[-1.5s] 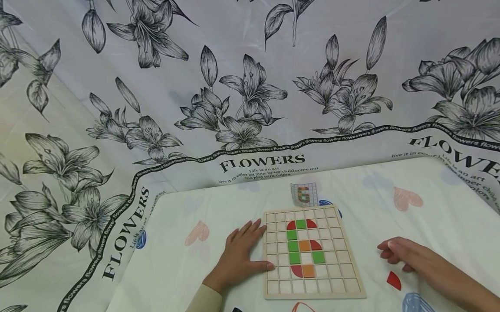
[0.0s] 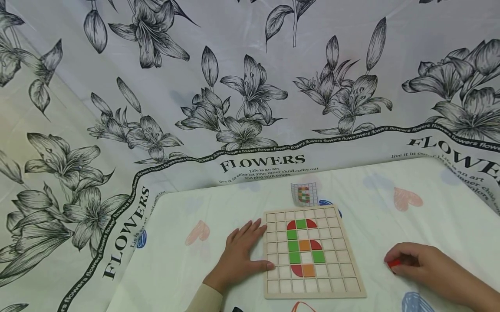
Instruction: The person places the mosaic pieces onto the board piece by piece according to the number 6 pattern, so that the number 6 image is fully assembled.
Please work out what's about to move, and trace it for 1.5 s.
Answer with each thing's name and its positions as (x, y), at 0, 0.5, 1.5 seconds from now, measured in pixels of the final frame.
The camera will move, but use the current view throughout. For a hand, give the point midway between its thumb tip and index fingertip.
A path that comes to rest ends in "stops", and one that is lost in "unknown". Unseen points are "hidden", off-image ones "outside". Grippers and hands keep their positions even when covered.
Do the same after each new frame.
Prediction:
red quarter-circle mosaic piece: (394, 263) (378, 258) (324, 262)
right hand: (386, 269) (373, 260) (321, 262)

